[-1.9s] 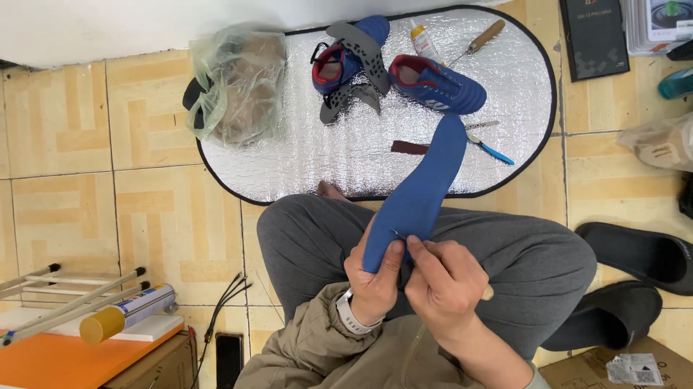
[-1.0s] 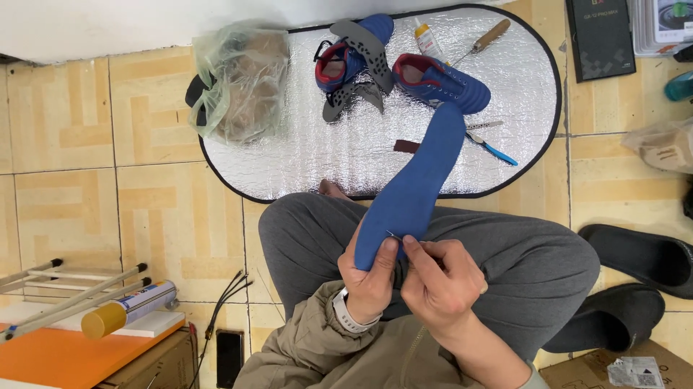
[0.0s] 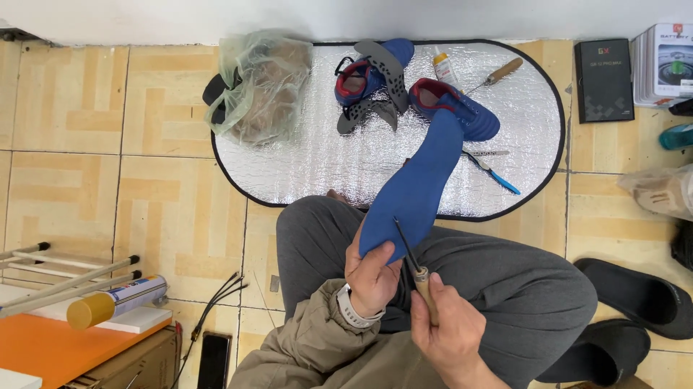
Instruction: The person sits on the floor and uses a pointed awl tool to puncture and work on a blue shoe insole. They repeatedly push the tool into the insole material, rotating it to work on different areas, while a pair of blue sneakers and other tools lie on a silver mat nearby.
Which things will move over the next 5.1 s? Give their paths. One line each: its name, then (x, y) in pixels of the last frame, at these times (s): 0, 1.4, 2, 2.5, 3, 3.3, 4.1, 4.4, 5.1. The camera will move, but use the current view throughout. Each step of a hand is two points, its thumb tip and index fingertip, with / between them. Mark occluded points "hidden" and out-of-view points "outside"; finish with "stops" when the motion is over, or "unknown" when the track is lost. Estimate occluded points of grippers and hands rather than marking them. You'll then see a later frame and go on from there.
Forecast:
blue shoe insole: (417, 189) (423, 191) (431, 190) (430, 189) (431, 183) (435, 184) (442, 186) (450, 189) (445, 193)
wooden-handled awl with dark shaft: (419, 273) (412, 274) (417, 277) (417, 278) (417, 278) (419, 276) (422, 276) (433, 267) (434, 257)
left hand: (387, 250)/(385, 209) (392, 256)/(395, 225) (397, 257)/(398, 220) (397, 256)/(399, 221) (397, 254)/(398, 214) (401, 258)/(401, 212) (407, 263)/(413, 218) (410, 267)/(419, 224) (411, 263)/(420, 221)
right hand: (421, 295)/(437, 278) (409, 290)/(424, 275) (414, 294)/(430, 283) (414, 294)/(431, 281) (414, 295)/(433, 280) (417, 291)/(436, 277) (419, 293)/(440, 279) (428, 286)/(450, 272) (426, 281)/(446, 268)

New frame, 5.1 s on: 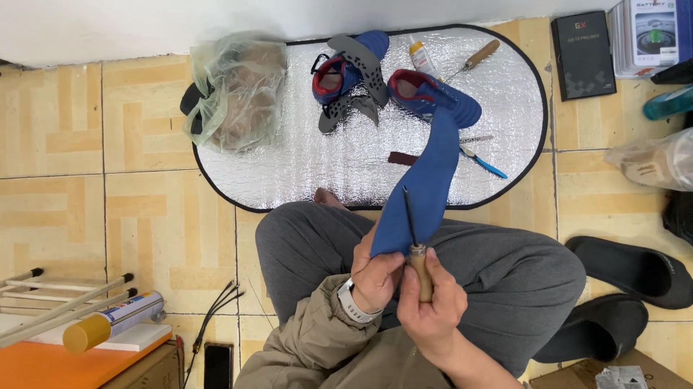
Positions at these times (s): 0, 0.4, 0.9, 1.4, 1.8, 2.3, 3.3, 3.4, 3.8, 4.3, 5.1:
blue shoe insole: (422, 186) (423, 181) (426, 191) (427, 217) (413, 239) (418, 242) (426, 245) (421, 243) (423, 243) (420, 238) (421, 234)
wooden-handled awl with dark shaft: (417, 250) (408, 269) (415, 260) (468, 264) (462, 228) (464, 223) (454, 226) (472, 223) (448, 227) (455, 232) (460, 237)
left hand: (395, 258)/(401, 216) (392, 257)/(398, 220) (395, 259)/(404, 214) (375, 251)/(396, 211) (363, 246)/(378, 232) (366, 253)/(396, 220) (376, 253)/(407, 223) (370, 254)/(406, 221) (375, 254)/(410, 220) (371, 254)/(407, 218) (372, 251)/(402, 220)
right hand: (411, 274)/(429, 260) (403, 286)/(423, 271) (410, 282)/(427, 268) (463, 281)/(476, 265) (474, 239)/(475, 223) (481, 235)/(473, 214) (478, 234)/(469, 215) (489, 231)/(478, 213) (462, 229)/(461, 219) (470, 235)/(467, 224) (477, 234)/(474, 224)

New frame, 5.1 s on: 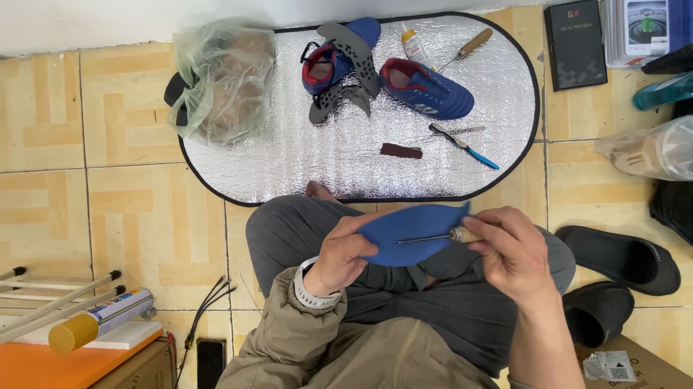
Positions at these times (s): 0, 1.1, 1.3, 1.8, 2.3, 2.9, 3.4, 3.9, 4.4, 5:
blue shoe insole: (416, 232) (423, 239) (425, 240) (428, 241) (426, 239) (424, 240) (424, 235) (422, 225) (414, 220) (424, 206)
wooden-handled awl with dark shaft: (456, 234) (462, 227) (453, 226) (453, 220) (450, 222) (457, 221) (456, 228) (458, 233) (518, 218) (431, 186)
left hand: (365, 250)/(396, 218) (386, 248)/(412, 215) (391, 251)/(416, 221) (383, 259)/(418, 221) (386, 256)/(420, 223) (394, 251)/(420, 227) (387, 255)/(409, 216) (375, 252)/(396, 220) (361, 265)/(382, 206) (384, 221)/(424, 206)
right hand: (473, 231)/(469, 221) (473, 225)/(470, 217) (468, 225)/(465, 214) (468, 222)/(466, 211) (466, 222)/(464, 210) (468, 224)/(467, 211) (469, 227)/(466, 216) (476, 234)/(472, 221) (520, 233)/(520, 215) (446, 197)/(431, 191)

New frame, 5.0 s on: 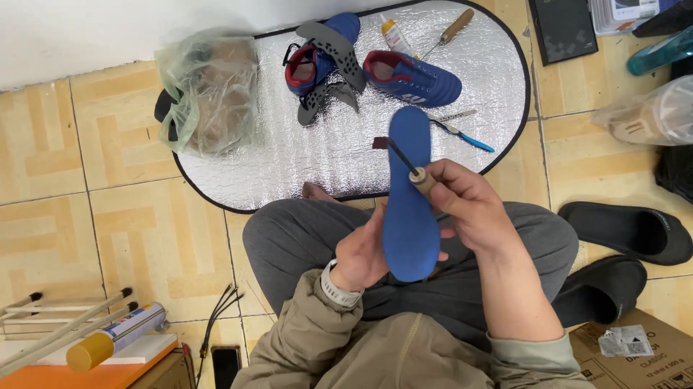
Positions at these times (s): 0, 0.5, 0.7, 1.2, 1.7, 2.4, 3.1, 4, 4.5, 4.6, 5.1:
blue shoe insole: (410, 194) (309, 138) (308, 143) (303, 149) (284, 142) (300, 150) (316, 157) (308, 159) (303, 157) (301, 158) (321, 156)
wooden-handled awl with dark shaft: (418, 175) (390, 229) (369, 238) (365, 244) (363, 248) (368, 252) (370, 243) (366, 245) (364, 254) (366, 249) (366, 230)
left hand: (371, 213)/(411, 195) (283, 171)/(341, 137) (276, 169)/(330, 135) (272, 169)/(323, 138) (264, 168)/(309, 135) (278, 172)/(318, 140) (289, 176)/(334, 145) (287, 181)/(327, 149) (286, 183)/(322, 148) (287, 187)/(323, 153) (302, 187)/(347, 155)
right hand: (433, 184)/(419, 180) (396, 246)/(405, 222) (378, 250)/(376, 234) (374, 259)/(371, 245) (370, 259)/(369, 247) (373, 263)/(374, 250) (377, 260)/(378, 248) (371, 260)/(374, 250) (369, 265)/(372, 254) (373, 261)/(376, 250) (369, 243)/(372, 234)

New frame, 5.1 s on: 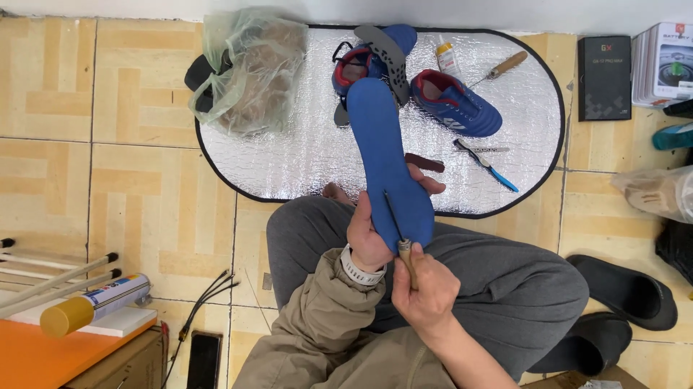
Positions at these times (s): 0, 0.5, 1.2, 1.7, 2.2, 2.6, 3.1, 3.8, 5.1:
blue shoe insole: (387, 164) (360, 156) (379, 166) (383, 133) (375, 135) (356, 125) (371, 132) (380, 143) (387, 145)
wooden-handled awl with dark shaft: (404, 246) (392, 265) (398, 245) (405, 254) (406, 241) (403, 230) (410, 232) (410, 236) (410, 239)
left hand: (359, 192)/(412, 169) (339, 186)/(383, 154) (353, 191)/(402, 164) (357, 168)/(413, 139) (338, 128)/(390, 97) (308, 135)/(350, 73) (323, 138)/(372, 91) (337, 149)/(392, 118) (347, 155)/(401, 132)
right hand: (403, 260)/(411, 252) (394, 277)/(402, 264) (397, 258)/(408, 243) (405, 268)/(417, 254) (406, 255)/(417, 242) (404, 244)/(413, 231) (407, 249)/(419, 235) (408, 252)/(424, 240) (407, 255)/(419, 246)

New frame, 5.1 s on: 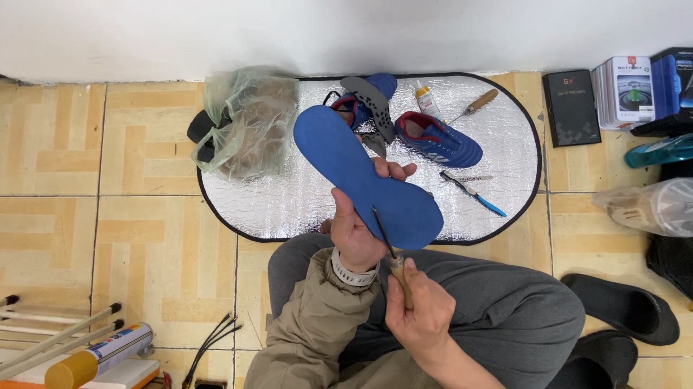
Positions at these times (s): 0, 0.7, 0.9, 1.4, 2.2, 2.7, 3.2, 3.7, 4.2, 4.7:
blue shoe insole: (365, 179) (356, 180) (346, 184) (358, 187) (361, 196) (376, 204) (378, 210) stops
wooden-handled awl with dark shaft: (396, 263) (395, 258) (384, 277) (389, 259) (390, 264) (396, 253) (395, 273) (399, 261) (399, 262) (397, 271)
left hand: (332, 190)/(376, 167) (330, 198)/(378, 172) (329, 207)/(368, 171) (336, 207)/(372, 169) (315, 169)/(379, 156) (334, 173)/(383, 152) (340, 180)/(393, 174) (338, 188)/(392, 176) (345, 193)/(397, 179) (339, 191)/(391, 177)
right hand: (396, 278)/(406, 268) (390, 278)/(405, 262) (382, 294)/(396, 276) (383, 284)/(399, 265) (395, 278)/(400, 261) (397, 269)/(404, 254) (397, 283)/(406, 266) (399, 275)/(411, 261) (400, 275)/(410, 258) (398, 283)/(409, 267)

